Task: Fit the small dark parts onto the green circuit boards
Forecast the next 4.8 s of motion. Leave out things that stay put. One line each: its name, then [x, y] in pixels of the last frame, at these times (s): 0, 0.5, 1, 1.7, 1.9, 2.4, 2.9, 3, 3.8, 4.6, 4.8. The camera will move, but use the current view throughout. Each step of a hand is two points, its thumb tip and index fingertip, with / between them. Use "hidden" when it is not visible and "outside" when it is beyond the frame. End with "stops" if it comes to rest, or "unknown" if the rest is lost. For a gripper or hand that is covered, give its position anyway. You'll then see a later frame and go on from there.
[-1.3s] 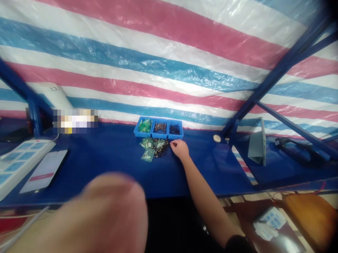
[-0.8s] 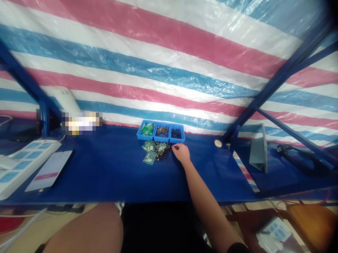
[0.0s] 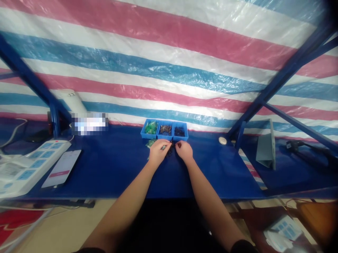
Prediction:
right hand: [177, 144]/[177, 145] [177, 144]/[177, 145] [178, 143]/[177, 144] [175, 142]/[174, 138] [174, 143]/[172, 139] [172, 144]/[172, 142] stops

